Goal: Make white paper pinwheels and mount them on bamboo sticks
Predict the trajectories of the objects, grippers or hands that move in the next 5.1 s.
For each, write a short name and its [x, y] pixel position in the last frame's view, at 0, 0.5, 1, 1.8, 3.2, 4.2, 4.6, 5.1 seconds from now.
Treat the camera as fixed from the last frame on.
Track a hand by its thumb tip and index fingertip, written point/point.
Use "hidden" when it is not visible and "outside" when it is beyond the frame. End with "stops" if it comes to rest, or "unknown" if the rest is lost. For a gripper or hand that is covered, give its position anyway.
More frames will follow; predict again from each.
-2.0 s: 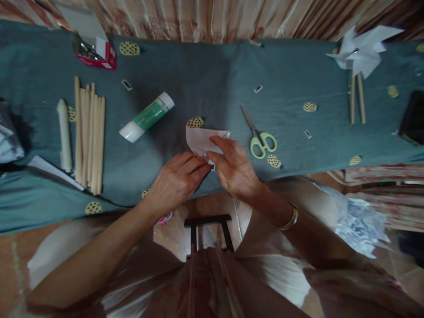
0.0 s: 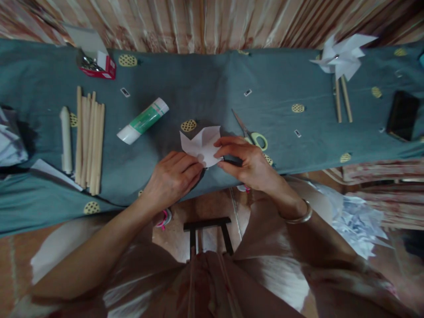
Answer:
left hand: [200, 170]/[202, 169] [202, 175]/[207, 169] [202, 177]/[208, 170] [202, 176]/[209, 170] [202, 175]/[208, 171] [203, 173]/[208, 167] [191, 163]/[197, 160] [204, 173]/[206, 165]
right hand: [219, 162]/[214, 160] [212, 157]/[209, 161] [210, 154]/[208, 158] [211, 155]/[209, 158] [212, 160]/[201, 163] [224, 150]/[208, 144] [221, 143]/[216, 135] [224, 150]/[221, 148]

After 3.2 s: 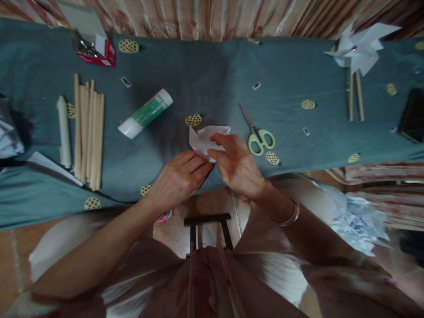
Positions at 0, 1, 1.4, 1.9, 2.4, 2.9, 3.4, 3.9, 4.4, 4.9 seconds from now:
left hand: [206, 173]/[212, 168] [207, 170]/[212, 164] [195, 160]/[201, 156] [208, 170]/[211, 162] [207, 170]/[211, 165] [207, 169]/[208, 166] [206, 169]/[210, 163] [206, 172]/[214, 166] stops
right hand: [217, 157]/[205, 159] [229, 147]/[213, 140] [227, 139]/[222, 130] [229, 146]/[227, 144] [237, 147]/[231, 143] [231, 163]/[221, 162] [219, 154]/[216, 158] [219, 153]/[213, 159] [217, 152]/[207, 153] [215, 154]/[210, 155]

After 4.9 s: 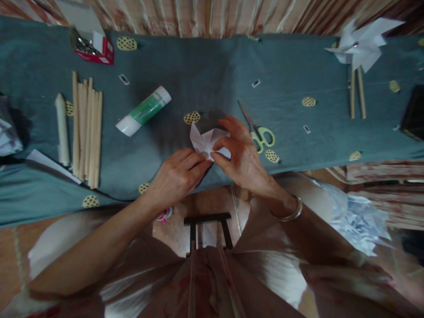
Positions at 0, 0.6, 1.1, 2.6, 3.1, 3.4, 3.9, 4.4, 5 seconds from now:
left hand: [205, 170]/[211, 166] [206, 170]/[212, 166] [207, 170]/[210, 167] [202, 165]/[207, 161] [194, 156]/[200, 154] [198, 159]/[204, 156] [198, 159]/[204, 157] [203, 167]/[207, 165] [203, 167]/[207, 166]
right hand: [214, 152]/[209, 153] [213, 151]/[209, 155] [212, 154]/[201, 158] [244, 138]/[229, 121] [228, 151]/[220, 149] [221, 155]/[216, 153] [217, 154]/[213, 154] [217, 150]/[214, 154] [214, 149]/[213, 155]

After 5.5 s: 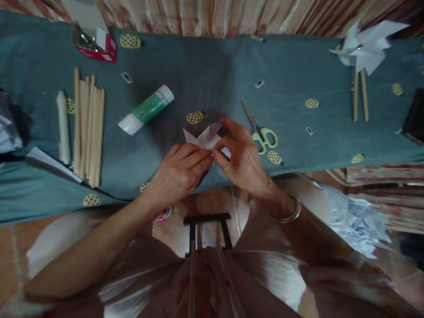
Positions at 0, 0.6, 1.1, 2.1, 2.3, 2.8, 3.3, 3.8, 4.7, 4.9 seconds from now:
white paper pinwheel head: [206, 148] [206, 148] [206, 148] [207, 149] [206, 146] [196, 148] [196, 140] [195, 130] [198, 127] [199, 127]
left hand: [206, 167]/[216, 162] [207, 168]/[216, 162] [208, 167]/[215, 163] [181, 157]/[188, 154] [187, 155]/[188, 146] [192, 143]/[199, 148] [199, 137]/[196, 139] [201, 127]/[194, 129] [205, 126]/[198, 126] [205, 123]/[199, 125]
right hand: [217, 148]/[215, 152] [217, 150]/[215, 153] [218, 149]/[212, 152] [217, 161]/[206, 160] [217, 157]/[206, 157] [212, 163]/[192, 159] [209, 161]/[197, 143] [207, 145]/[206, 143] [209, 130]/[204, 130] [210, 129]/[205, 128]

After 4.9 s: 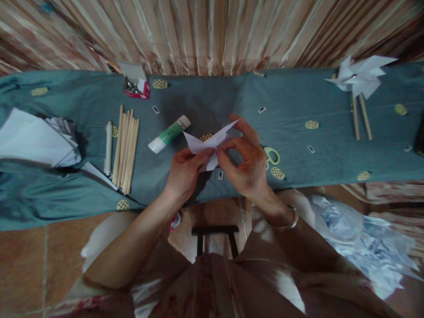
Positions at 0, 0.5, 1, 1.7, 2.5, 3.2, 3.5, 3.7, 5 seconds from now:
white paper pinwheel head: [212, 149] [213, 149] [213, 148] [213, 148] [209, 146] [202, 147] [193, 148] [185, 149] [150, 151]
left hand: [217, 147]/[212, 148] [218, 147]/[213, 147] [219, 147]/[214, 147] [219, 147]/[215, 146] [215, 145]/[211, 145] [208, 145]/[203, 146] [199, 148]/[196, 146] [190, 149]/[187, 145] [152, 151]/[156, 146]
right hand: [221, 151]/[216, 150] [222, 151]/[221, 153] [221, 151]/[222, 154] [222, 151]/[221, 155] [222, 153]/[221, 152] [236, 143]/[232, 143] [232, 141]/[229, 144] [215, 138]/[213, 141] [138, 90]/[137, 92]

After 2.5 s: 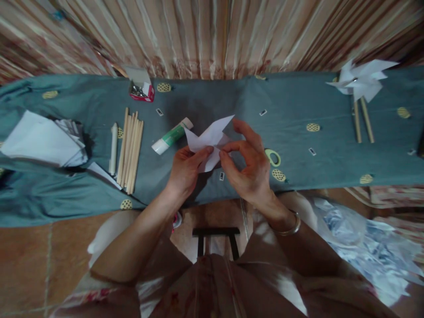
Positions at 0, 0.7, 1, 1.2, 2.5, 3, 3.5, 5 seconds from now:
white paper pinwheel head: [211, 148] [204, 148] [196, 149] [188, 150] [154, 152] [154, 150] [177, 148] [205, 142]
left hand: [217, 147]/[213, 146] [210, 147]/[205, 148] [201, 149]/[198, 147] [192, 150]/[189, 146] [156, 152]/[160, 147] [155, 152]/[160, 145] [181, 150]/[179, 145] [207, 143]/[205, 142]
right hand: [223, 154]/[223, 153] [237, 145]/[234, 145] [233, 143]/[231, 146] [217, 140]/[214, 143] [142, 93]/[142, 95] [146, 81]/[145, 86] [215, 164]/[212, 165] [231, 158]/[228, 160]

